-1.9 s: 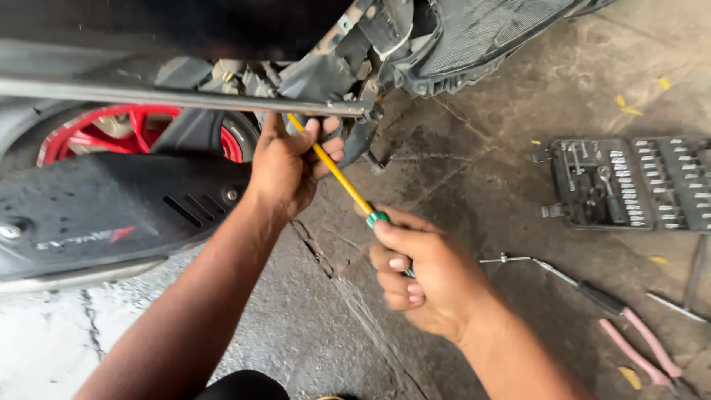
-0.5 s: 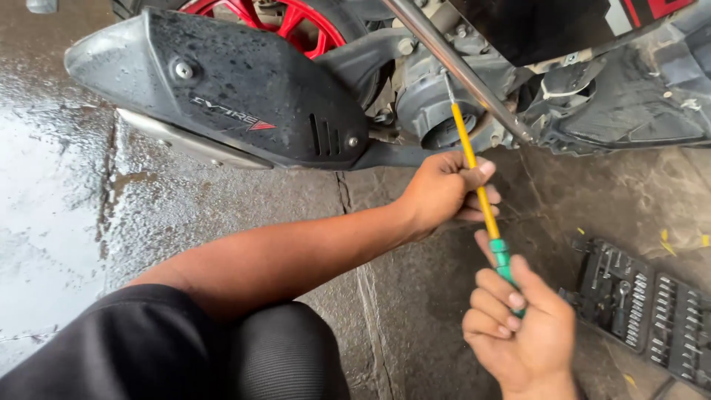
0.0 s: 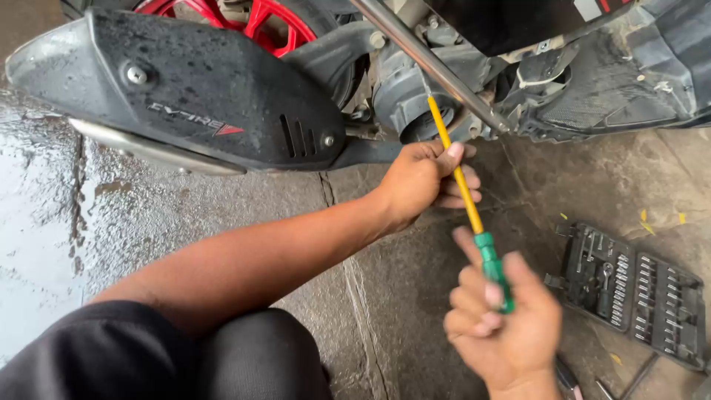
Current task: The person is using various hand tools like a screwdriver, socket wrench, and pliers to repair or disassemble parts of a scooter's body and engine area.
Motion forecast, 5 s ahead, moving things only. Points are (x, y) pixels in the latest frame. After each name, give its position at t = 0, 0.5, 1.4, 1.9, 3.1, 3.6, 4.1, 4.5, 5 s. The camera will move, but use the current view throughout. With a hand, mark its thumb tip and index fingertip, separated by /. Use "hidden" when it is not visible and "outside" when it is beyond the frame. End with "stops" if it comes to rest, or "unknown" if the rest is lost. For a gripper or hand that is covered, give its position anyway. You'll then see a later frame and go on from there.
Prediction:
long yellow screwdriver with green handle: (464, 191) (468, 196) (477, 204) (473, 201) (482, 208) (482, 209) (474, 211) (482, 209) (479, 217)
left hand: (457, 144)/(473, 156) (458, 139)/(473, 153) (466, 144)/(486, 147) (458, 135)/(474, 145) (470, 126)/(471, 142) (467, 123)/(469, 141) (462, 124)/(465, 136) (464, 118)/(467, 135) (465, 125)/(465, 141)
right hand: (510, 253)/(465, 233) (511, 272)/(482, 250) (501, 279)/(503, 247) (524, 277)/(489, 248) (506, 298)/(509, 269) (501, 288)/(517, 258) (486, 291)/(503, 256) (497, 291)/(514, 254) (488, 298)/(504, 260)

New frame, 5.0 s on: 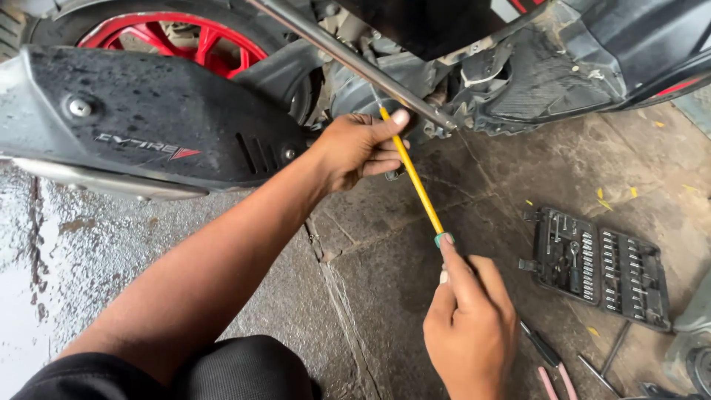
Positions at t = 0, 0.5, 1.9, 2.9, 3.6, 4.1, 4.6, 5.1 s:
long yellow screwdriver with green handle: (424, 199) (421, 189) (438, 224) (388, 192) (389, 199) (373, 207) stops
left hand: (399, 115)/(403, 130) (398, 129)/(405, 150) (391, 76)/(389, 87) (344, 154)/(342, 158) (338, 140)/(343, 149) (335, 140)/(336, 150) (318, 151)/(319, 156) (317, 165)/(310, 174)
right hand: (442, 273)/(451, 235) (441, 265)/(452, 235) (471, 311)/(470, 280) (413, 232)/(420, 219) (414, 238)/(421, 226) (389, 247)/(385, 235) (396, 231)/(387, 220) (397, 231)/(397, 222)

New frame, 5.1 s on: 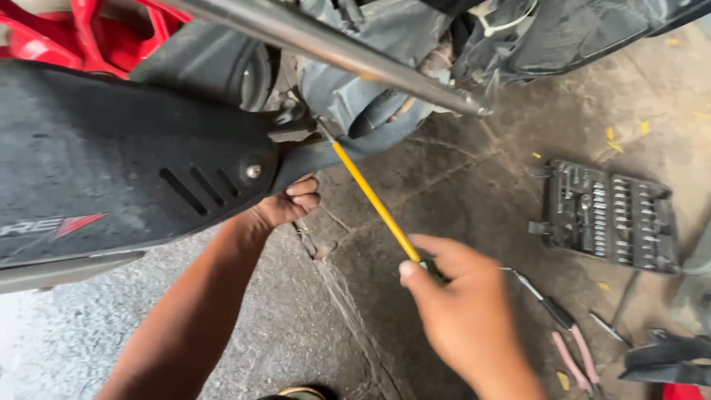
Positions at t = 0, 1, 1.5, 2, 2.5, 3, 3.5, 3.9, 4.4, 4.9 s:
long yellow screwdriver with green handle: (387, 217) (399, 216) (398, 220) (395, 212) (387, 222) (387, 219) (406, 221) (415, 219) (425, 223) (458, 233)
left hand: (296, 159)/(288, 173) (307, 130)/(325, 122) (305, 131)/(326, 126) (303, 132)/(322, 126) (308, 131)/(328, 129) (305, 131)/(326, 126) (308, 138)/(329, 123) (309, 138)/(330, 122) (301, 157)/(308, 159) (401, 171)/(415, 198)
right hand: (428, 262)/(423, 240) (427, 273)/(421, 251) (428, 259)/(414, 242) (438, 258)/(417, 246) (414, 278)/(407, 256) (435, 268)/(417, 269) (443, 278)/(434, 258) (457, 275)/(446, 256) (482, 266)/(460, 258) (536, 285)/(504, 270)

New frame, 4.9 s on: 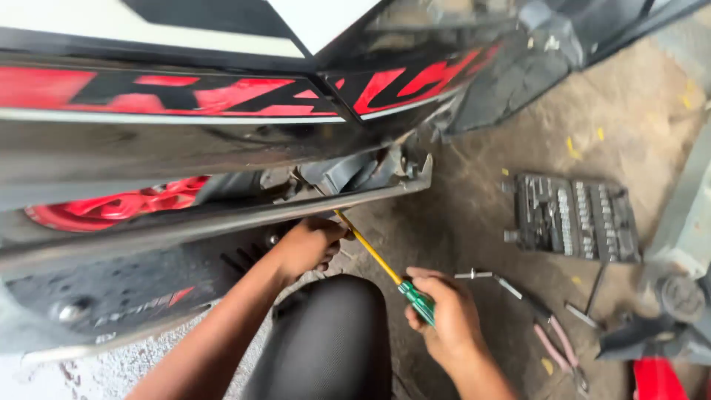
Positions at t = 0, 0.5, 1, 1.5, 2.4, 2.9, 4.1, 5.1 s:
long yellow screwdriver with green handle: (375, 256) (356, 268) (361, 258) (360, 257) (394, 246) (400, 224) (416, 235) (430, 218)
left hand: (343, 226)/(356, 236) (348, 243)/(354, 256) (337, 214)/(352, 229) (335, 213)/(344, 230) (356, 204)/(357, 214) (381, 173)/(391, 178) (390, 170)/(395, 172) (407, 178)/(408, 180)
right hand: (410, 280)/(401, 272) (386, 288)/(375, 276) (379, 296)/(377, 276) (389, 298)/(385, 306) (422, 288)/(421, 268) (418, 275)/(412, 254) (433, 274)/(427, 260) (446, 264)/(450, 241)

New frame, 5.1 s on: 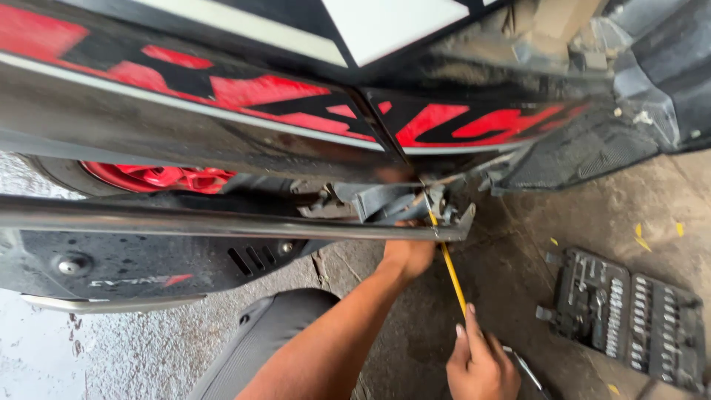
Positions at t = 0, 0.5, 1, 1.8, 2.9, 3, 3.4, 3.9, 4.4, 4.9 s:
long yellow screwdriver with green handle: (454, 280) (448, 279) (450, 274) (458, 272) (468, 272) (472, 275) (473, 279) (474, 275) (480, 276) (480, 281)
left hand: (441, 234)/(441, 236) (431, 223)/(437, 230) (435, 214)/(442, 225) (442, 215)/(453, 227) (444, 217)/(450, 223) (453, 220)/(454, 225) (460, 224)/(457, 229) (460, 221)/(459, 227) (468, 223)/(465, 228) (466, 225)/(465, 225)
right hand: (460, 333)/(470, 309) (462, 344)/(462, 324) (463, 329)/(463, 303) (488, 337)/(477, 329) (509, 338)/(492, 320) (505, 344)/(497, 322) (517, 341)/(495, 335) (512, 355)/(508, 345) (503, 347)/(512, 331) (503, 345)/(511, 331)

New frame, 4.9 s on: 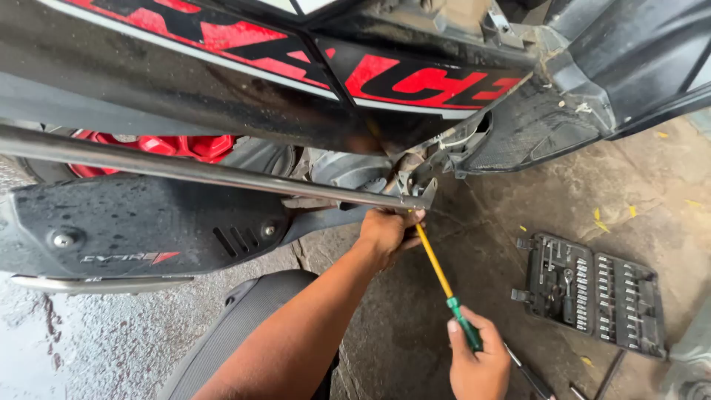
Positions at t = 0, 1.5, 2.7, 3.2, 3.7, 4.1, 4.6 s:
long yellow screwdriver with green handle: (435, 263) (436, 271) (442, 273) (441, 273) (438, 284) (445, 288) (446, 292)
left hand: (420, 210)/(419, 211) (425, 217)/(428, 219) (409, 210)/(405, 206) (400, 201)/(405, 203) (412, 211)/(407, 200) (399, 196)/(409, 199) (395, 196)/(409, 201)
right hand: (459, 323)/(466, 309) (462, 336)/(466, 310) (458, 324)/(466, 305) (457, 315)/(455, 313) (455, 325)/(463, 318) (464, 328)/(464, 328) (464, 336)/(476, 330)

